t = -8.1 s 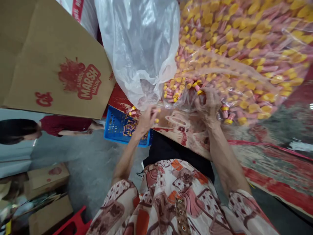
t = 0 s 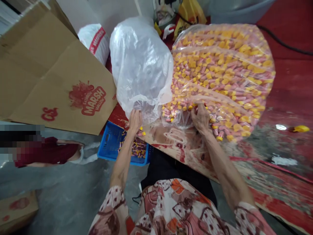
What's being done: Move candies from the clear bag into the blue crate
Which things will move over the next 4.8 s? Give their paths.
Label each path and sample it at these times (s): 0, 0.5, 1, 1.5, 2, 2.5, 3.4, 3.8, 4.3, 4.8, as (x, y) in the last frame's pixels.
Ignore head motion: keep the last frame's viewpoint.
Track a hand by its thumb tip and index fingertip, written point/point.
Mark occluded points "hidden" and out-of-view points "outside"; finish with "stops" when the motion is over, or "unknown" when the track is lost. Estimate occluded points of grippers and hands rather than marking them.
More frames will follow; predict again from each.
pink candy with yellow end: hidden hidden hidden (191, 112) (179, 122) (178, 120) (182, 120) (171, 124) hidden hidden
left hand: (138, 114)/(141, 113) (152, 114)/(150, 111) (172, 123)/(176, 123) (173, 128)/(175, 126) (169, 132)/(165, 124) (162, 132)/(163, 134) (149, 103)/(147, 99) (169, 122)/(166, 122) (174, 129)/(175, 126) (157, 130)/(158, 130)
right hand: (193, 109)/(192, 106) (180, 114)/(181, 118) (193, 113)/(188, 112) (191, 113)/(190, 111) (178, 124)/(176, 120) (179, 123)/(176, 120) (182, 123)/(179, 120) (171, 125)/(173, 125) (187, 110)/(187, 106) (181, 112)/(178, 107)

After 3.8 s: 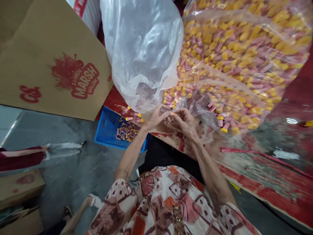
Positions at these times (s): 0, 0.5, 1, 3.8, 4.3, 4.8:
left hand: (171, 111)/(167, 110) (175, 117)/(176, 114) (157, 118)/(157, 119) (152, 83)/(154, 78) (155, 97)/(152, 91) (171, 119)/(173, 116)
right hand: (173, 114)/(174, 114) (190, 98)/(191, 93) (184, 100)/(181, 94) (183, 108)/(182, 107) (184, 108)/(184, 109) (185, 116)/(182, 116)

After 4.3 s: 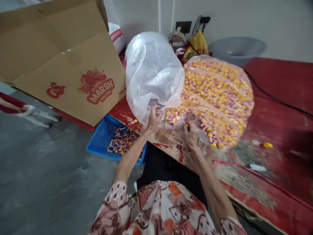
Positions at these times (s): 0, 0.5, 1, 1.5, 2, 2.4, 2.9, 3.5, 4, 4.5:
left hand: (161, 113)/(160, 108) (172, 133)/(174, 130) (177, 137)/(178, 135) (181, 138)/(184, 139) (181, 136)/(184, 136) (154, 134)/(156, 133) (150, 113)/(151, 110) (172, 132)/(173, 132) (174, 133)/(175, 133) (159, 121)/(162, 120)
right hand: (184, 125)/(183, 126) (185, 131)/(182, 131) (185, 136)/(184, 137) (201, 135)/(195, 129) (206, 124)/(204, 127) (183, 128)/(182, 130) (180, 129)/(179, 133) (184, 130)/(181, 131) (204, 120)/(201, 122) (182, 127)/(182, 130)

